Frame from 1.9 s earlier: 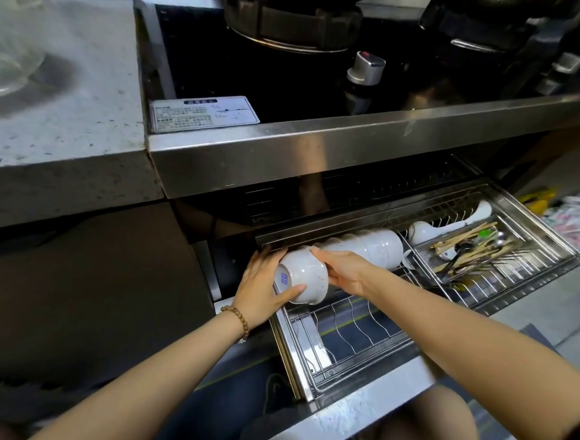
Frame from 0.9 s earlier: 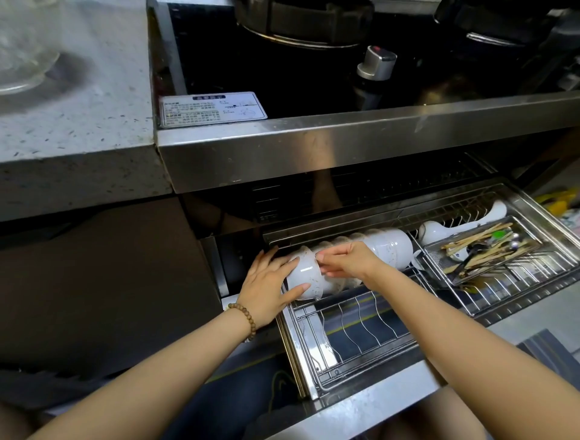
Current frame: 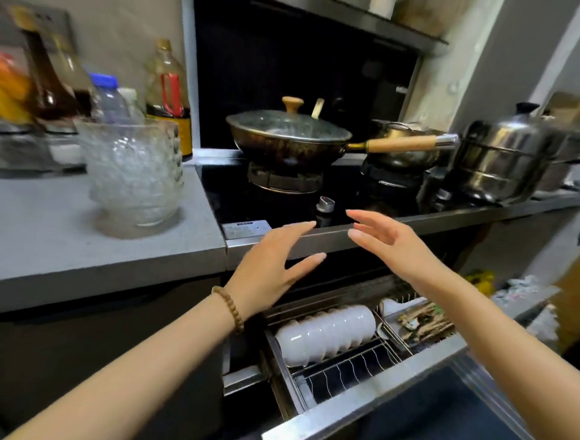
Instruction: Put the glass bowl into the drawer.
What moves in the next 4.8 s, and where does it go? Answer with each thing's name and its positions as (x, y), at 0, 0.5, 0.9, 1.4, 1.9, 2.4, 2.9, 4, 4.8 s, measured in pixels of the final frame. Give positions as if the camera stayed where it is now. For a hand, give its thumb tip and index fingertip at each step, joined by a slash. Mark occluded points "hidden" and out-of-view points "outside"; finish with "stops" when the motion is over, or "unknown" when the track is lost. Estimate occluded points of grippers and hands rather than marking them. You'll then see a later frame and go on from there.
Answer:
patterned glass bowl: (130, 147) (130, 147) (120, 132) (112, 122) (243, 176) (336, 318) (320, 362) (308, 383) (312, 382)
left hand: (324, 256)/(319, 217) (142, 139)/(133, 92) (118, 131)/(109, 109) (126, 129)/(101, 136) (241, 169)/(223, 182) (332, 291)/(326, 283) (301, 348)/(294, 325) (305, 394)/(289, 343) (304, 300)/(300, 270)
right hand: (351, 234)/(342, 210) (203, 159)/(210, 119) (143, 136)/(155, 114) (140, 134)/(155, 137) (264, 184)/(262, 190) (337, 312)/(332, 313) (319, 343)/(314, 349) (307, 368)/(307, 373) (321, 267)/(316, 253)

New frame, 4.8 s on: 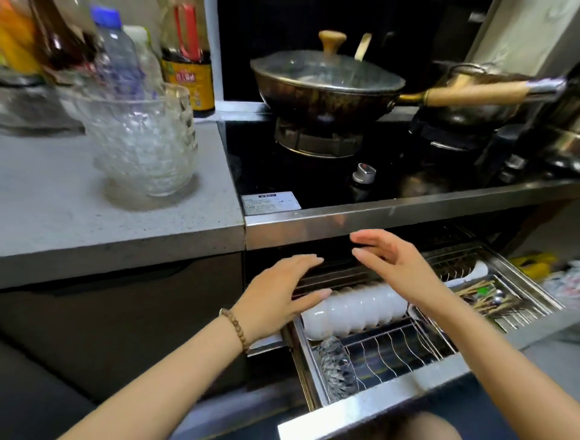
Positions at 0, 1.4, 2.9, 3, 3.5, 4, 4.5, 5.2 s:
patterned glass bowl: (134, 116) (126, 61) (370, 345) (367, 349) (349, 362) (348, 366) (355, 362) (355, 362)
left hand: (331, 292)/(328, 254) (94, 73)/(77, 74) (347, 370)/(322, 316) (346, 372)/(321, 316) (349, 367)/(319, 313) (348, 367)/(320, 314) (360, 343)/(338, 304) (169, 113)/(163, 51)
right hand: (353, 252)/(348, 235) (110, 72)/(136, 80) (365, 321)/(363, 326) (362, 324)/(360, 329) (349, 339)/(347, 343) (348, 343)/(346, 348) (373, 292)/(373, 278) (229, 136)/(234, 74)

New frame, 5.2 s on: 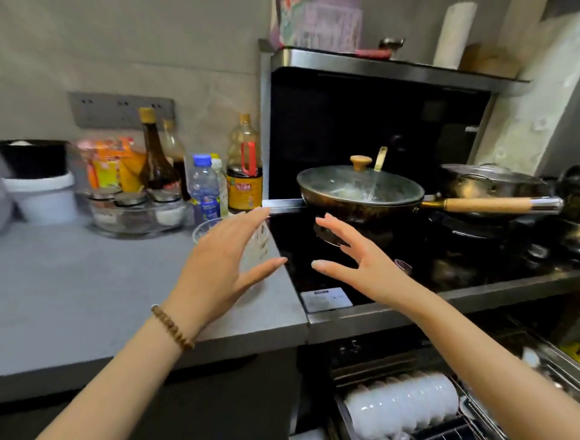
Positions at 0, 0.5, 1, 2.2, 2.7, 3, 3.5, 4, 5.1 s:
patterned glass bowl: (231, 240) (237, 242) (236, 239) (471, 409) outside outside outside outside hidden
left hand: (286, 258)/(272, 208) (222, 255)/(219, 226) (224, 245)/(210, 247) (443, 396)/(424, 371) outside/(387, 407) outside/(387, 408) outside/(386, 408) outside/(385, 409) (287, 247)/(271, 206)
right hand: (314, 262)/(314, 216) (243, 250)/(242, 228) (244, 250)/(252, 250) (469, 378)/(458, 381) (443, 417)/(442, 424) (428, 423)/(428, 430) (419, 429)/(418, 439) (422, 431)/outside (325, 254)/(324, 221)

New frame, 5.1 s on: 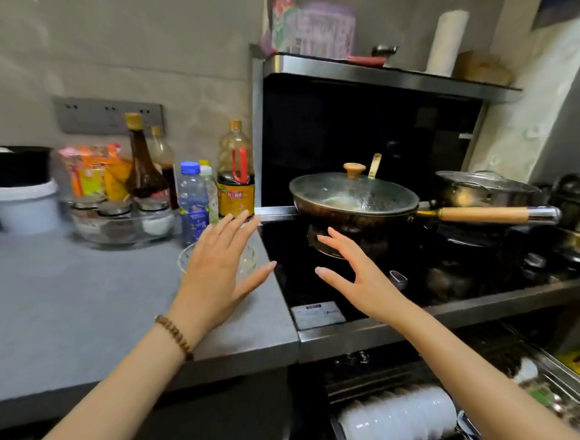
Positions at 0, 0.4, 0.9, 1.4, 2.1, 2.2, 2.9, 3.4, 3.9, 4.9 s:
patterned glass bowl: (217, 261) (217, 261) (224, 266) (323, 263) (487, 405) (484, 413) outside outside outside outside
left hand: (275, 263)/(259, 218) (214, 282)/(208, 244) (214, 284)/(194, 279) (305, 255)/(287, 265) (461, 367)/(456, 366) (454, 384)/(439, 374) outside/(395, 423) outside/(398, 426) outside/(397, 426) (402, 307)/(386, 258)
right hand: (316, 268)/(315, 233) (240, 272)/(240, 243) (231, 279)/(234, 278) (330, 258)/(328, 265) (496, 382)/(487, 393) (488, 385)/(482, 400) (449, 428)/outside outside outside (416, 313)/(418, 262)

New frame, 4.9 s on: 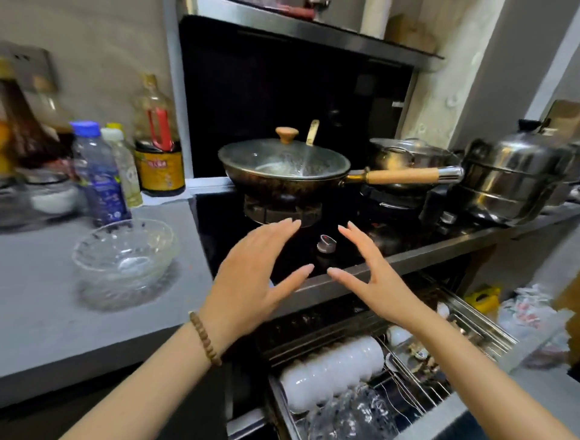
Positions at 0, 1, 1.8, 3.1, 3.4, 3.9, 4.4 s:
patterned glass bowl: (125, 252) (148, 252) (314, 250) (395, 391) (389, 402) (388, 402) (393, 398)
left hand: (314, 265)/(302, 220) (117, 274)/(109, 276) (295, 233)/(284, 245) (368, 414)/(346, 370) (369, 413)/(347, 369) (370, 413)/(346, 369) (370, 382)/(353, 348)
right hand: (332, 272)/(337, 222) (140, 269)/(151, 266) (313, 246)/(311, 258) (387, 364)/(387, 373) (378, 374)/(375, 384) (376, 379)/(378, 389) (386, 337)/(384, 326)

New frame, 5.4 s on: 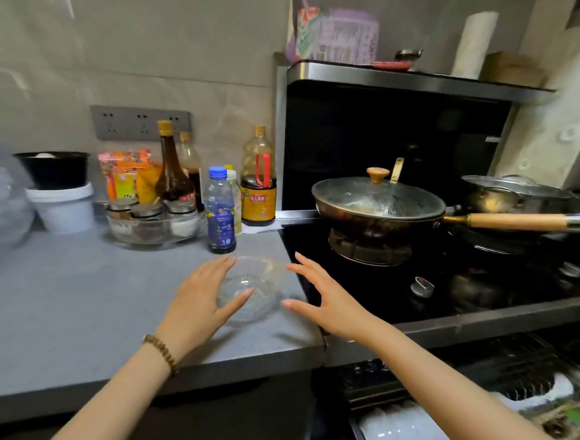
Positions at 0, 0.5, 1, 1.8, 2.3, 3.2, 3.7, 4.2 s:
clear glass bowl: (250, 288) (246, 284) (300, 275) (549, 367) (533, 422) outside outside outside
left hand: (253, 290)/(237, 256) (246, 305)/(238, 306) (296, 275)/(287, 282) (537, 337)/(525, 329) (502, 431)/(471, 393) outside/(451, 416) outside/(450, 419) outside/(474, 378)
right hand: (282, 302)/(284, 261) (259, 304)/(257, 295) (304, 287)/(301, 284) (554, 358)/(540, 356) (526, 403)/(524, 407) outside outside outside

